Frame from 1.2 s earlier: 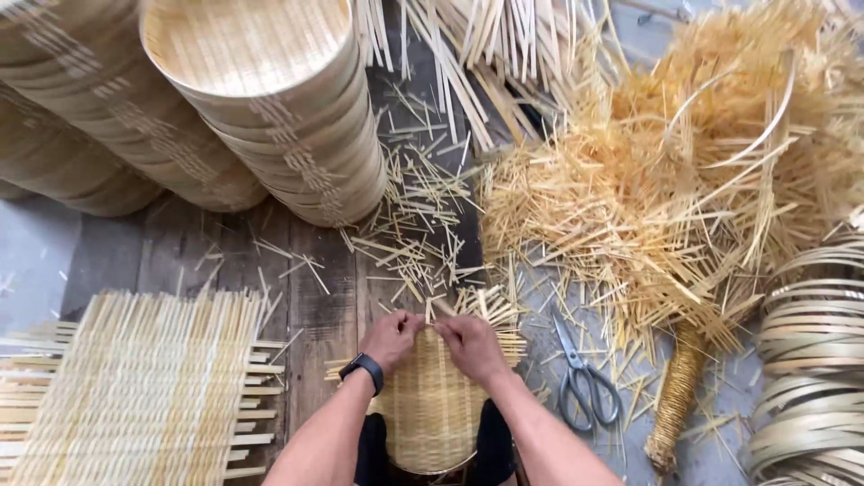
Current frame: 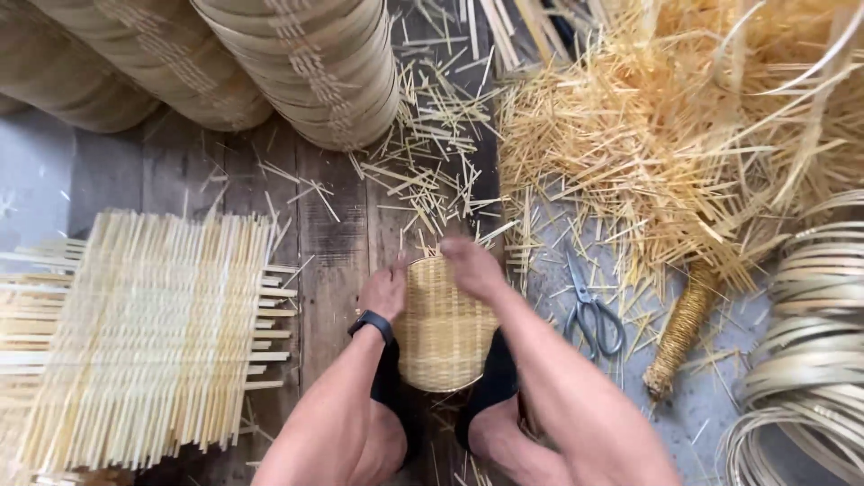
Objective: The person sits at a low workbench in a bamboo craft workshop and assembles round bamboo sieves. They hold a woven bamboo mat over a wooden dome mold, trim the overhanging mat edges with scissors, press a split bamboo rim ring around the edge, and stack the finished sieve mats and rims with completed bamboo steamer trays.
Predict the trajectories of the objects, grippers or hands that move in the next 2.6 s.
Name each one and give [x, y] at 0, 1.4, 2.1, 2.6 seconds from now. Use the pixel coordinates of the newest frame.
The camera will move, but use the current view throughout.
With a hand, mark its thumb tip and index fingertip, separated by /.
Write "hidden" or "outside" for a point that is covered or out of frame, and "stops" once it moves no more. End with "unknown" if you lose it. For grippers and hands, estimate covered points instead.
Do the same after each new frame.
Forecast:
woven bamboo mat: [440, 324] [469, 331] [447, 325] [454, 325]
dark wooden dome mold: hidden [466, 321] [447, 314] [454, 317]
grey-blue scissors: [587, 306] [577, 322] [565, 371] [533, 318]
left hand: [403, 257]/[399, 276] [449, 353]/[469, 288] [467, 338]/[447, 281] [468, 342]/[456, 285]
right hand: [443, 250]/[447, 255] [553, 347]/[563, 349] [544, 366]/[564, 366] [550, 332]/[555, 325]

